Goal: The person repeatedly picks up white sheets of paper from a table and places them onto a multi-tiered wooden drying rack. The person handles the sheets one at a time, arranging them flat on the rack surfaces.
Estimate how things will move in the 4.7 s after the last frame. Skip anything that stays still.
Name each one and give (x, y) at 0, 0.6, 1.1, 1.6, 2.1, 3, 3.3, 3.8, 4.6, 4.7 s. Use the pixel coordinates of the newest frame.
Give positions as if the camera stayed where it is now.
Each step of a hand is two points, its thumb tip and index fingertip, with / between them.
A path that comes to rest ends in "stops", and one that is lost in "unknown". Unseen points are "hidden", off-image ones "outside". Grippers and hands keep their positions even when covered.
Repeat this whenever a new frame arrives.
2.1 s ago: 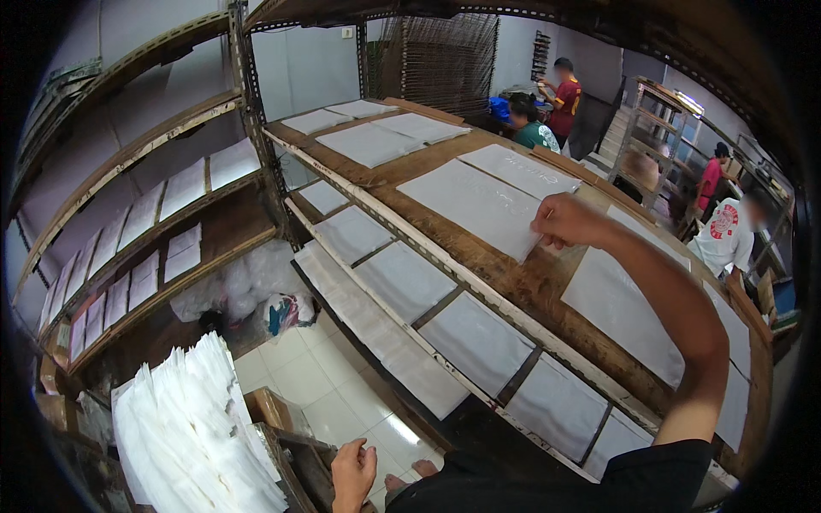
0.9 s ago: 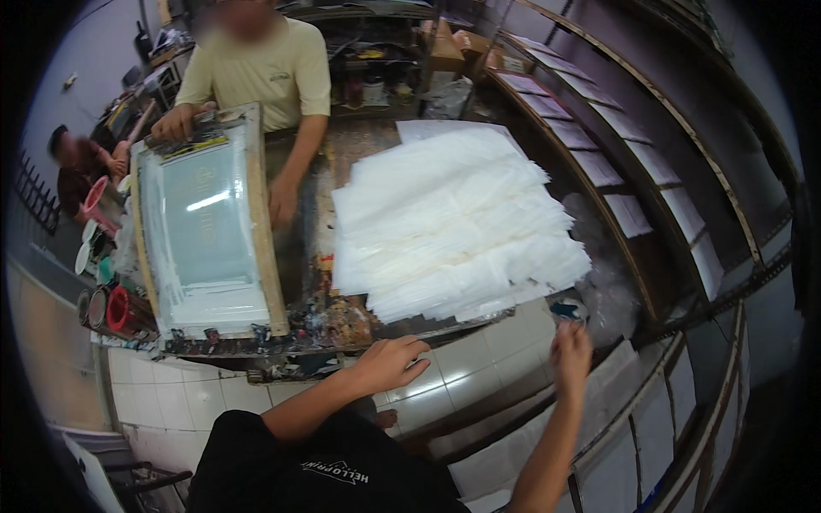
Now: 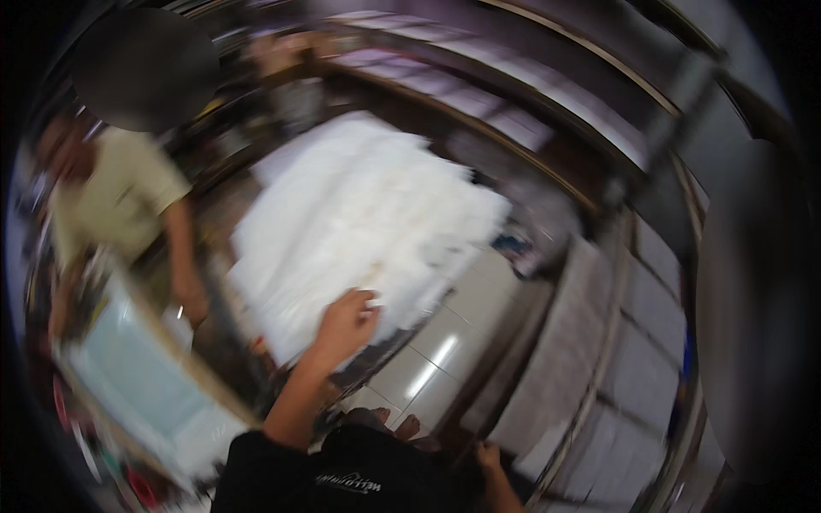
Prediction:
white printed sheet: hidden hidden hidden (284, 278) (322, 231) (509, 410) (536, 395) (514, 387) (512, 385) (507, 384)
left hand: (378, 310)/(376, 297) (382, 302)/(382, 292) (385, 332)/(383, 318) (344, 307)/(332, 288) (326, 289)/(321, 284) (471, 460)/(479, 456) (504, 410)/(516, 416) (484, 340)/(515, 344) (482, 355)/(483, 347) (472, 352)/(472, 346)
right hand: (475, 442)/(473, 448) (442, 458)/(444, 459) (453, 450)/(454, 451) (467, 450)/(466, 455) (448, 418)/(448, 419) (499, 383)/(496, 382) (530, 407)/(531, 396) (551, 446)/(552, 439) (548, 437)/(548, 428) (550, 434)/(549, 424)

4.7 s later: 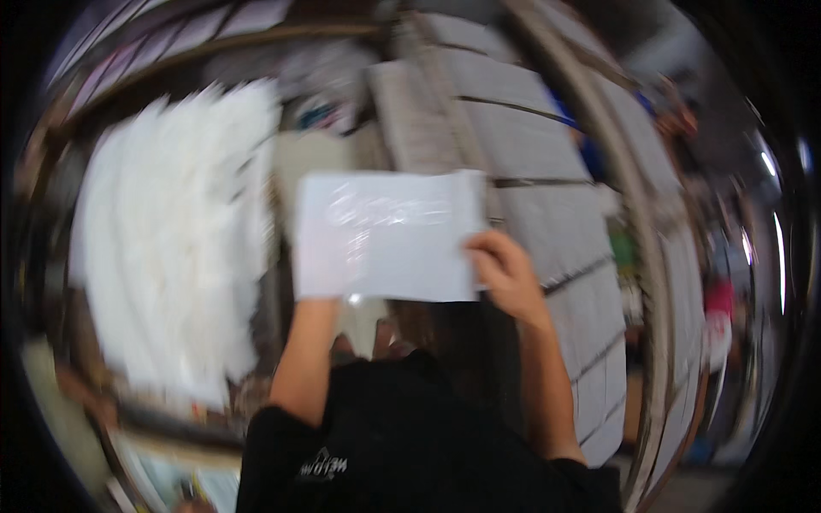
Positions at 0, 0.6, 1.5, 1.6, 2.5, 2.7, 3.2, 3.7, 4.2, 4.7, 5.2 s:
white printed sheet: (389, 236) (654, 143) (693, 268) (693, 269) hidden hidden (695, 267) stops
white printed sheet: hidden hidden hidden hidden (115, 301) (115, 301) (130, 202) (426, 129) (721, 246) (678, 293) (672, 292)
left hand: (338, 231)/(336, 226) (334, 254)/(352, 252) (348, 286)/(361, 288) (349, 285)/(360, 287) (264, 280)/(265, 270) (157, 247)/(127, 242) (123, 205)/(122, 201) (355, 235)/(361, 191) (459, 292)/(457, 254) (401, 325)/(393, 314) (376, 330)/(369, 323)
right hand: (473, 252)/(464, 243) (724, 173)/(718, 152) (697, 314)/(698, 318) (698, 315)/(698, 319) unknown

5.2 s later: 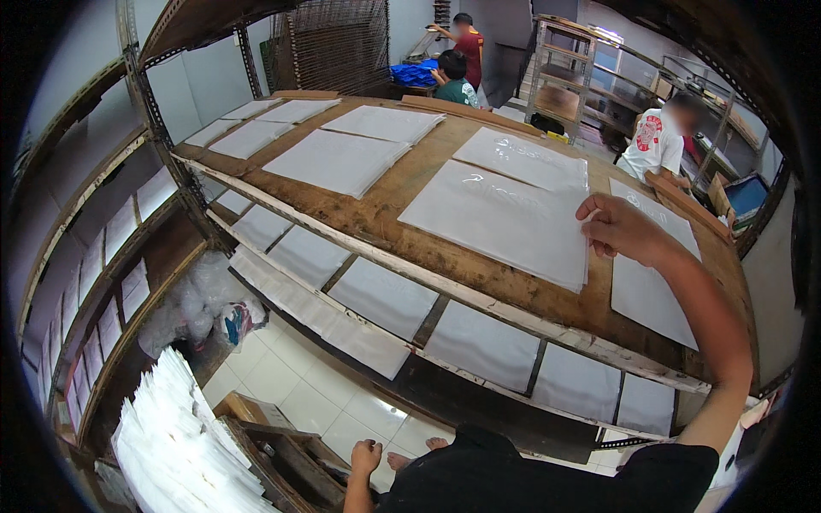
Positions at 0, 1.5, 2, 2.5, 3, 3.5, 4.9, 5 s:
white printed sheet: hidden hidden outside outside (155, 468) (208, 378) (650, 223) (650, 223)
left hand: (380, 445)/(374, 444) (236, 492)/(232, 490) (196, 487)/(183, 488) (184, 481)/(176, 482) (172, 478)/(171, 482) (233, 414)/(229, 405) (434, 459)/(426, 458) (429, 464)/(421, 464)
right hand: (585, 231)/(583, 224) (313, 393)/(319, 393) (390, 394)/(397, 400) (392, 402)/(398, 404) (346, 407)/(351, 407) (204, 405)/(215, 401) (695, 242)/(694, 229) (695, 241)/(694, 227)

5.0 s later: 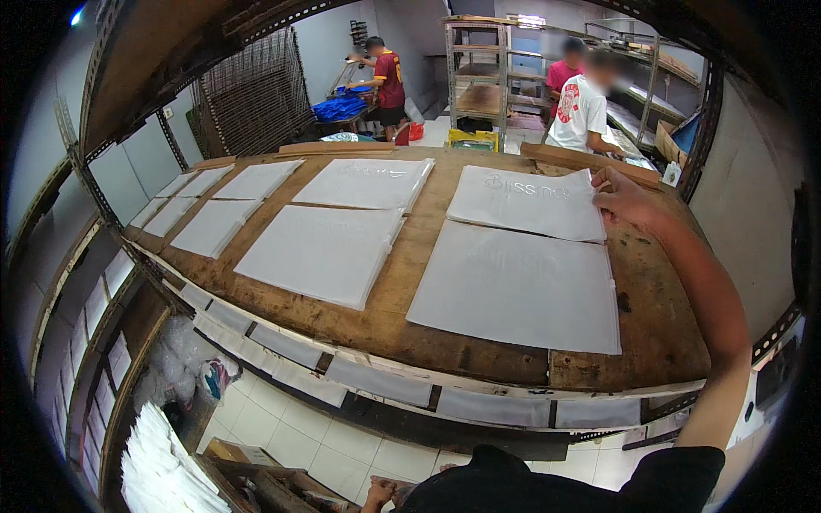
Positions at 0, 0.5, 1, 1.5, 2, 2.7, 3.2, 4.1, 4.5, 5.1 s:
white printed sheet: hidden hidden hidden hidden hidden outside outside (219, 402) (266, 397) (503, 272)
left hand: (396, 483)/(391, 484) (393, 482)/(390, 483) (354, 457)/(354, 456) (230, 489)/(229, 487) (198, 512)/(196, 511) outside outside (226, 434)/(221, 426) (265, 436)/(254, 424) (312, 423)/(311, 418)
right hand: (597, 203)/(595, 187) (601, 192)/(605, 180) (332, 215)/(284, 192) (127, 459)/(108, 459) (250, 439)/(253, 438) (308, 439)/(314, 439) (279, 461)/(285, 461) (208, 412)/(215, 410) (247, 395)/(249, 394) (619, 263)/(621, 236)

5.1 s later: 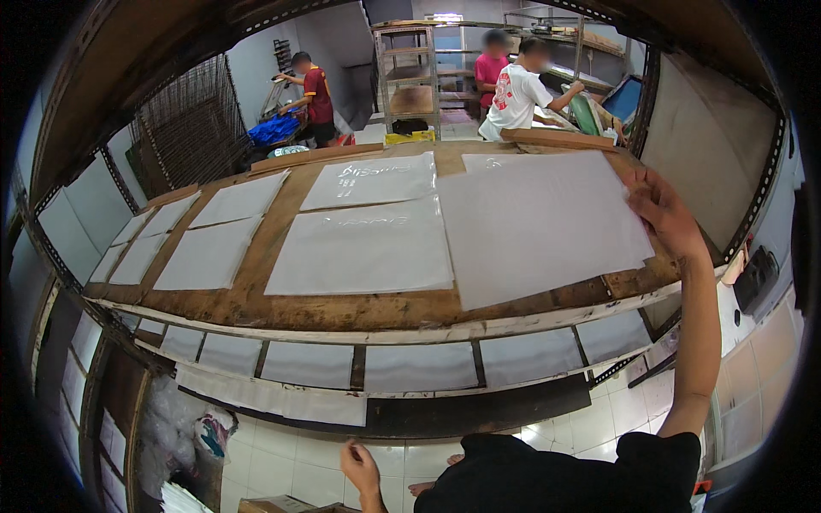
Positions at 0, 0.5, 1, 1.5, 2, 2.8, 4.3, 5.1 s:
white printed sheet: hidden hidden hidden hidden hidden hidden (447, 374) (580, 253)
left hand: (357, 448)/(353, 443) (410, 477)/(410, 476) (407, 476)/(406, 477) (380, 468)/(380, 467) outside outside (488, 450)/(471, 444) (542, 497)/(543, 499)
right hand: (629, 201)/(623, 183) (626, 224)/(622, 212) (634, 220)/(632, 209) (522, 485)/(469, 484) outside (256, 509)/(263, 507) (488, 335)/(485, 333) (605, 227)/(605, 224)

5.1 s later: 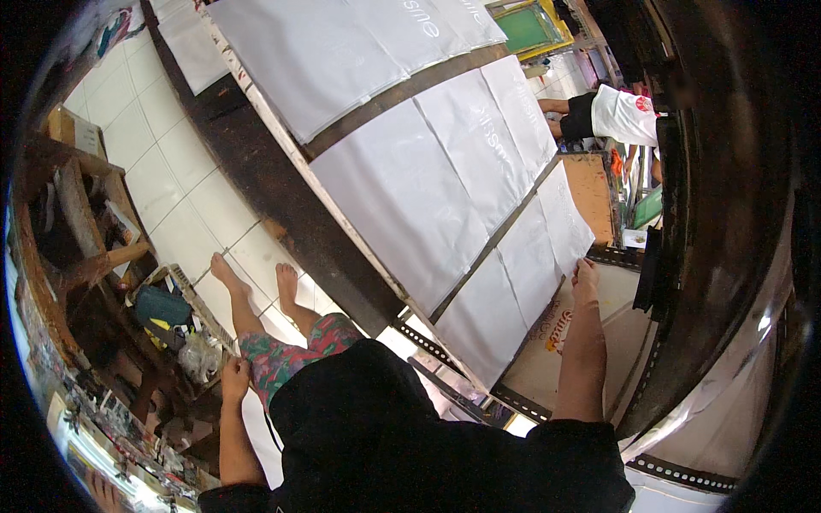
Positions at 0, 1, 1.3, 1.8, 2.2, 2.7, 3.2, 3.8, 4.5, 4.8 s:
white printed sheet: hidden hidden hidden hidden hidden hidden hidden (116, 72) (499, 277) (497, 286)
left hand: (242, 360)/(243, 362) (236, 319)/(233, 313) (159, 263)/(160, 258) unknown
right hand: (579, 256)/(582, 256) (581, 224)/(580, 220) (529, 118)/(524, 109) (101, 138)/(102, 139) (99, 136)/(102, 137) (111, 147)/(115, 148) (83, 144)/(89, 146) (83, 122)/(96, 121) (546, 295)/(546, 293) (541, 305)/(543, 302)

